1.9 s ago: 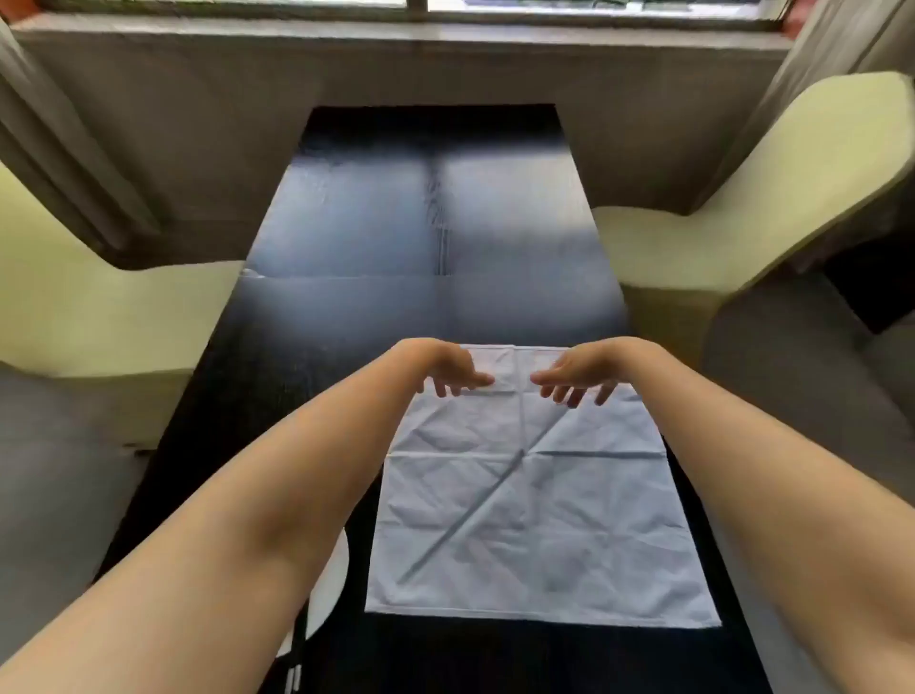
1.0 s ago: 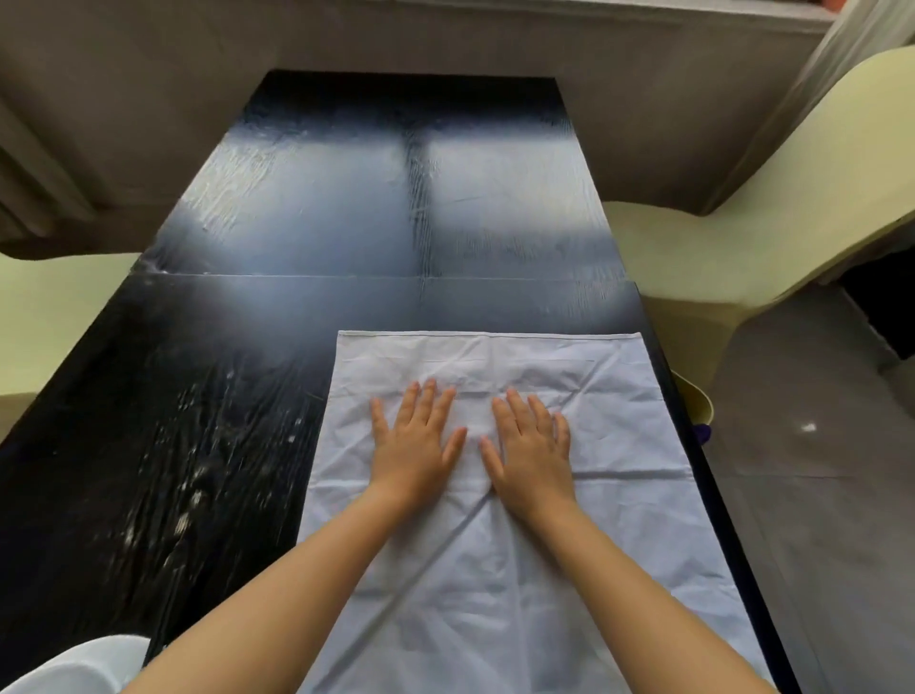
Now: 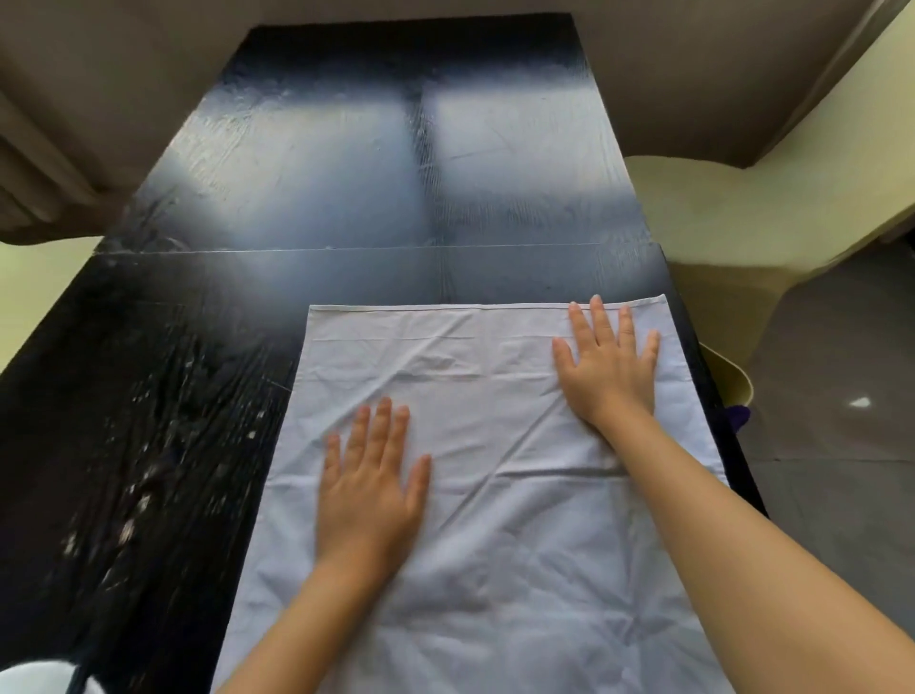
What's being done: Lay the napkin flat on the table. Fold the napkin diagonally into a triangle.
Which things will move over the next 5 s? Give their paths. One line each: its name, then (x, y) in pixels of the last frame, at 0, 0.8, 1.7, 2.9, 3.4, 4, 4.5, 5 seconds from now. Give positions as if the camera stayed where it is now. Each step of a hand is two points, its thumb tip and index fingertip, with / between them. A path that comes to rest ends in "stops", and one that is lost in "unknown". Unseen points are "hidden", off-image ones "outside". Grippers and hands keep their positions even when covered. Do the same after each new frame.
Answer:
white cloth napkin: (489, 486) (489, 486) (489, 486) (442, 517) (410, 456) (419, 446) (425, 433) (404, 426)
left hand: (421, 454)/(396, 422) (339, 499)/(311, 446) outside/(522, 602) (558, 636)/(560, 643) (323, 362)/(328, 359) (298, 352)/(297, 346) (356, 404)/(351, 375) (434, 490)/(411, 447)
right hand: (559, 338)/(577, 300) (520, 532)/(549, 475) outside/(762, 636) (569, 564)/(568, 550) (374, 308)/(379, 309) (353, 308)/(354, 312) (363, 297)/(357, 296) (422, 438)/(429, 386)

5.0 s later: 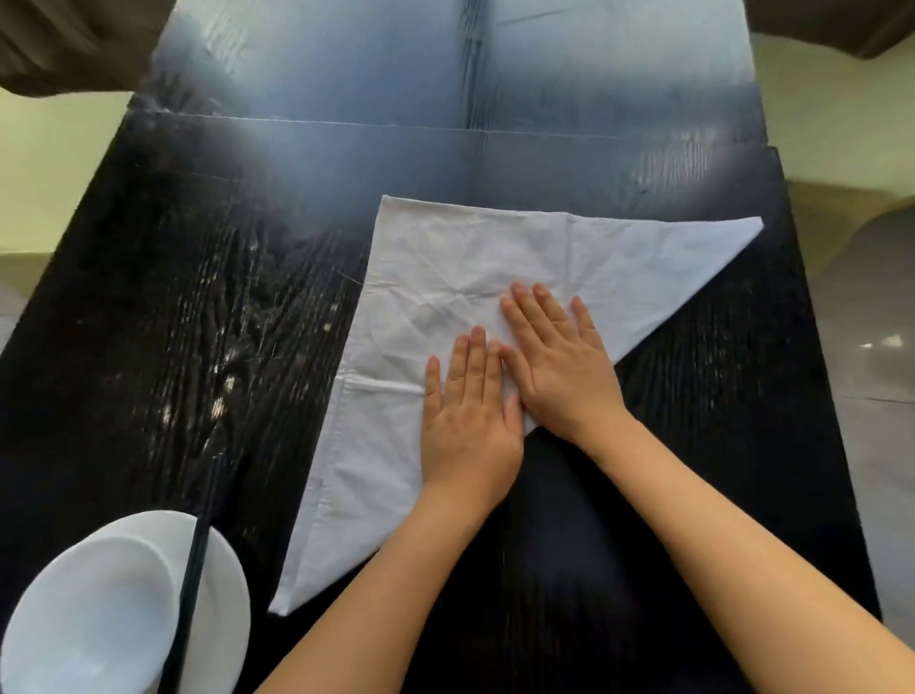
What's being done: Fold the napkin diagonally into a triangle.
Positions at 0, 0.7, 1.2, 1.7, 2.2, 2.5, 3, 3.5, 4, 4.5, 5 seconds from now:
white cloth napkin: (472, 329) (472, 329) (506, 376) (524, 361) (524, 361) (523, 361) (489, 441) (529, 590) (537, 573) (553, 578) (556, 576)
left hand: (510, 395)/(484, 351) (411, 469)/(362, 412) (549, 582)/(495, 510) (526, 461)/(476, 406) (530, 462)/(480, 404) (529, 464)/(478, 405) (568, 555)/(491, 513) (621, 602)/(566, 492) (558, 548)/(509, 461) (562, 526)/(538, 439) (562, 522)/(539, 439)
right hand: (506, 345)/(509, 291) (597, 293)/(605, 244) (563, 321)/(562, 267) (596, 279)/(604, 232) (657, 191)/(680, 158) (672, 213)/(727, 185) (554, 459)/(553, 380) (667, 489)/(635, 432) (585, 532)/(574, 464) (604, 517)/(597, 450) (796, 485)/(817, 429)

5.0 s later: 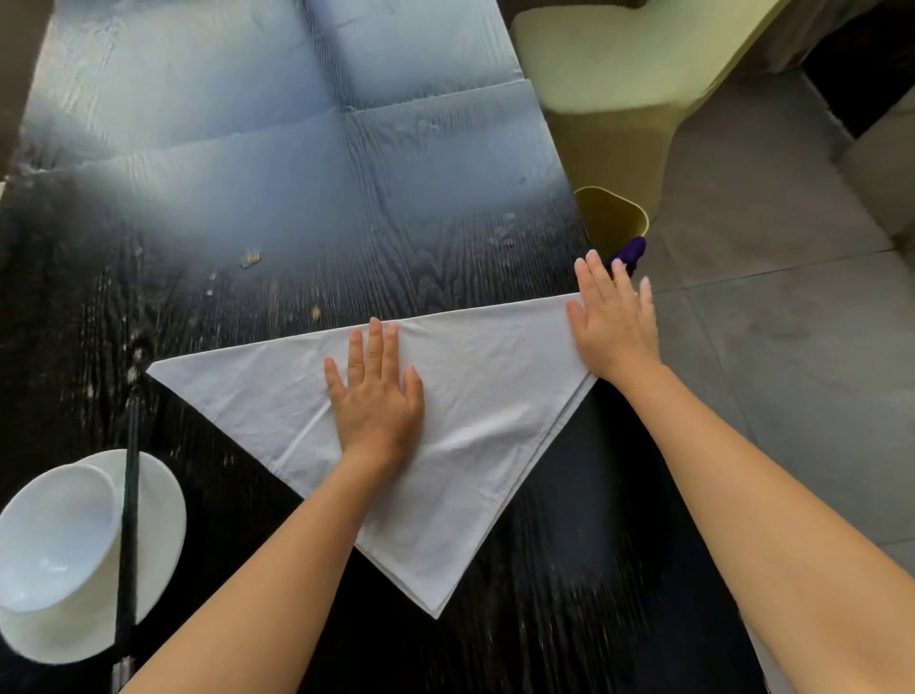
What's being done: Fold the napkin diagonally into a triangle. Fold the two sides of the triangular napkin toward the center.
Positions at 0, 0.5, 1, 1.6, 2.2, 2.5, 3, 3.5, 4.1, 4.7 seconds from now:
white cloth napkin: (422, 415) (425, 416) (420, 431) (422, 437) (395, 431) (392, 431) stops
left hand: (408, 369)/(387, 323) (413, 359)/(404, 319) (404, 353)/(399, 319) (403, 352)/(401, 319) (404, 347)/(404, 322) (397, 342)/(405, 320) (407, 351)/(402, 320) (417, 352)/(406, 308) (423, 353)/(399, 308) (413, 350)/(398, 306)
right hand: (572, 299)/(581, 259) (613, 289)/(614, 293) (533, 458)/(535, 457) (541, 502)/(542, 499) (450, 567)/(455, 578) (436, 592)/(439, 579) (450, 593)/(448, 596) (436, 601)/(439, 606) (436, 583)/(445, 598) (465, 416)/(492, 368)

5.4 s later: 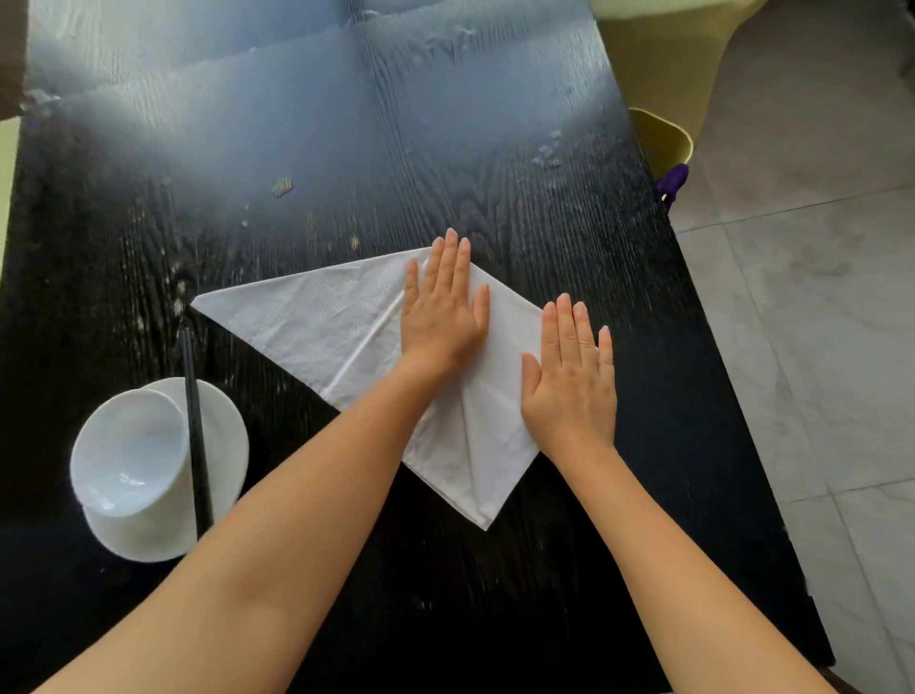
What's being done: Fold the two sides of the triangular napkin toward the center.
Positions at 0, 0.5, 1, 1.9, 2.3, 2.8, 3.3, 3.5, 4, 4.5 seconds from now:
white cloth napkin: (443, 365) (443, 365) (443, 365) (420, 367) (430, 375) (446, 387) (454, 386) stops
left hand: (479, 284)/(459, 239) (469, 278)/(450, 231) (384, 248)/(364, 213) (261, 302)/(259, 295) (322, 357)/(331, 340) (414, 474)/(421, 468) (437, 526)/(447, 507) (449, 516)/(454, 506) (463, 497)/(462, 488) (479, 492)/(470, 504)
right hand: (532, 353)/(560, 304) (521, 357)/(556, 307) (484, 362)/(499, 325) (459, 280)/(456, 243) (456, 275)/(452, 237) stops

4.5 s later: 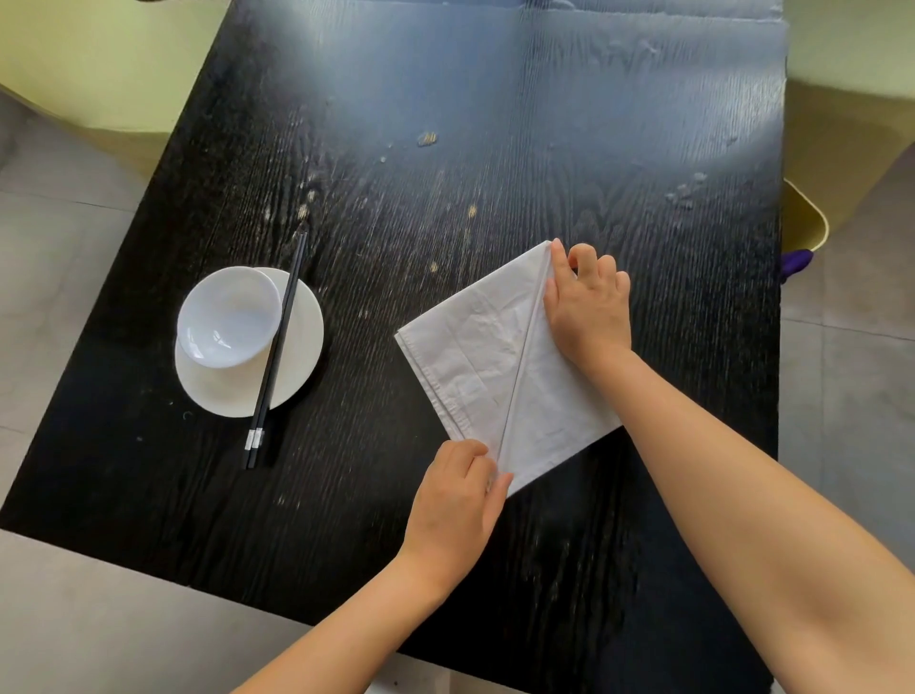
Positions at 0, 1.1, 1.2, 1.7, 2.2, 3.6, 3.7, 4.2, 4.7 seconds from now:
left hand: (504, 472)/(489, 479) (507, 466)/(499, 439) (523, 430)/(506, 390) (547, 400)/(516, 351) (543, 410)/(510, 364) (489, 470)/(484, 451) (486, 465)/(482, 459) (486, 467)/(482, 470) (485, 464)/(481, 470)
right hand: (553, 277)/(566, 238) (566, 285)/(564, 254) (565, 287)/(563, 256) (526, 269)/(530, 228) (553, 203)/(564, 164) (556, 291)/(563, 257) (557, 290)/(564, 257) (555, 290)/(561, 251) (557, 275)/(558, 245)

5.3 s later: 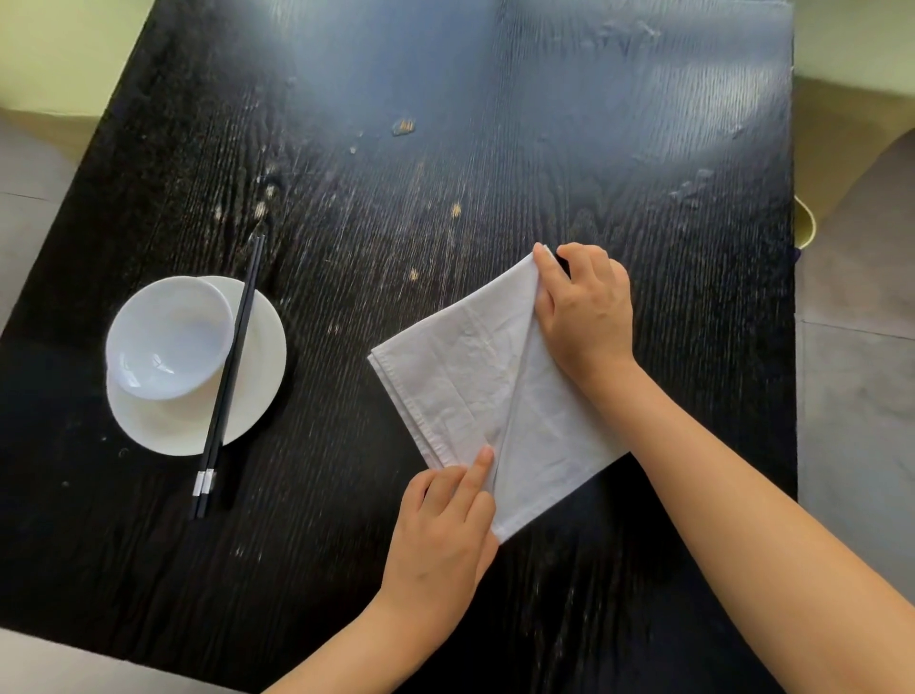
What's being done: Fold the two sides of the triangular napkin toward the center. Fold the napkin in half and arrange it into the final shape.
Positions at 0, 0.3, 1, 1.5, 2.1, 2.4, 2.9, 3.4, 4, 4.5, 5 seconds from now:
white cloth napkin: (512, 393) (510, 393) (510, 393) (510, 393) (511, 395) (513, 389) (530, 335) (664, 121) (533, 276) (508, 355) (508, 352)
left hand: (477, 518)/(477, 531) (503, 476)/(498, 467) (526, 366)/(502, 320) (482, 520)/(474, 497) (503, 512)/(496, 500) (493, 512)/(498, 511) (518, 373)/(504, 337) (600, 13)/outside (515, 368)/(528, 327) (423, 456)/(424, 418) (378, 365)/(386, 357)
right hand: (547, 278)/(548, 246) (545, 278)/(547, 241) (548, 279)/(556, 239) (552, 278)/(560, 241) (555, 279)/(566, 252) (539, 235)/(542, 245) (553, 176)/(555, 193) outside (633, 311)/(607, 284) (613, 422)/(603, 395) (630, 370)/(623, 353)

